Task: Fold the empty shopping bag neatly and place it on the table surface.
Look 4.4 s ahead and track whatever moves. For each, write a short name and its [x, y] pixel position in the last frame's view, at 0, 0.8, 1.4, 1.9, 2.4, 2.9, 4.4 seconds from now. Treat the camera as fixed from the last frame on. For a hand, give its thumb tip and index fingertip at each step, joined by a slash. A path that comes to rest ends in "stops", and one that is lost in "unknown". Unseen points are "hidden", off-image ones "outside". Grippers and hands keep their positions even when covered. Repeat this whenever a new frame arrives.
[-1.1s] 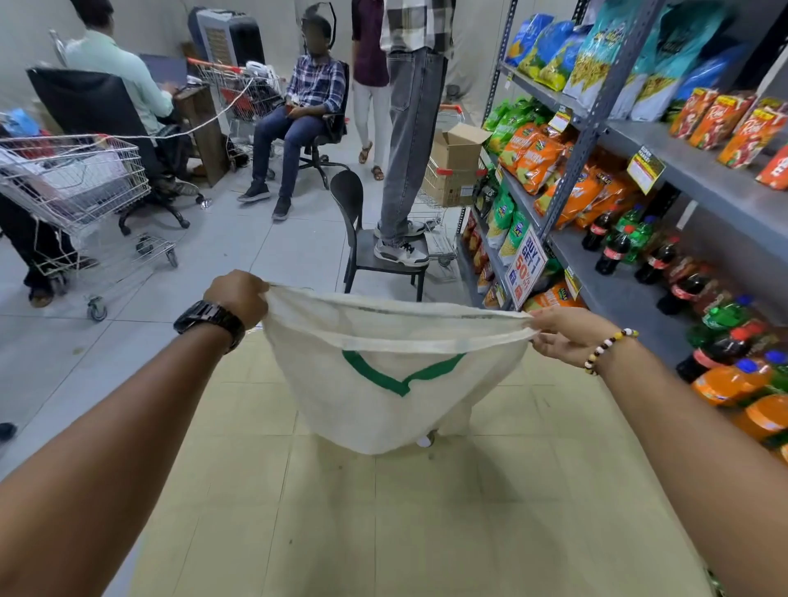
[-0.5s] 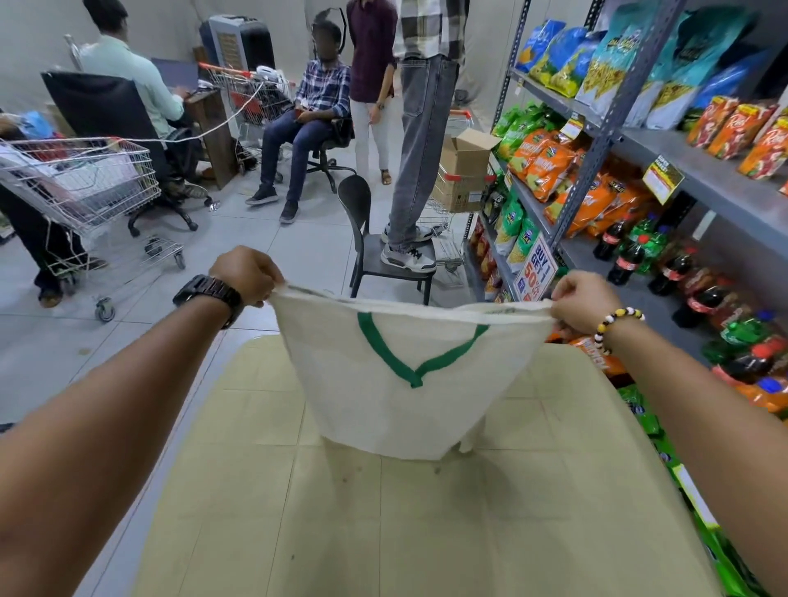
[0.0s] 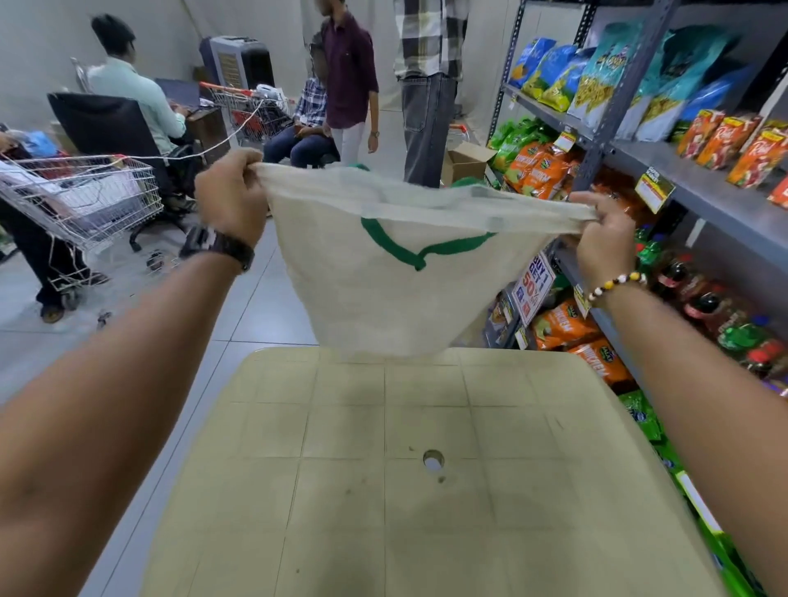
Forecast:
cream cloth shopping bag with green handles: [400, 261] [406, 511] [404, 471] [395, 468] [392, 472] [464, 449] [424, 386]
left hand: [246, 171]/[260, 158] outside [302, 429]/[300, 418] [309, 491]/[277, 486] [311, 501]/[309, 514] [520, 474]/[513, 465] [401, 434]/[402, 409]
right hand: [590, 234]/[569, 207] outside [515, 441]/[513, 432] [398, 435]/[394, 411] [332, 444]/[326, 447] [491, 418]/[474, 416] [451, 423]/[439, 406]

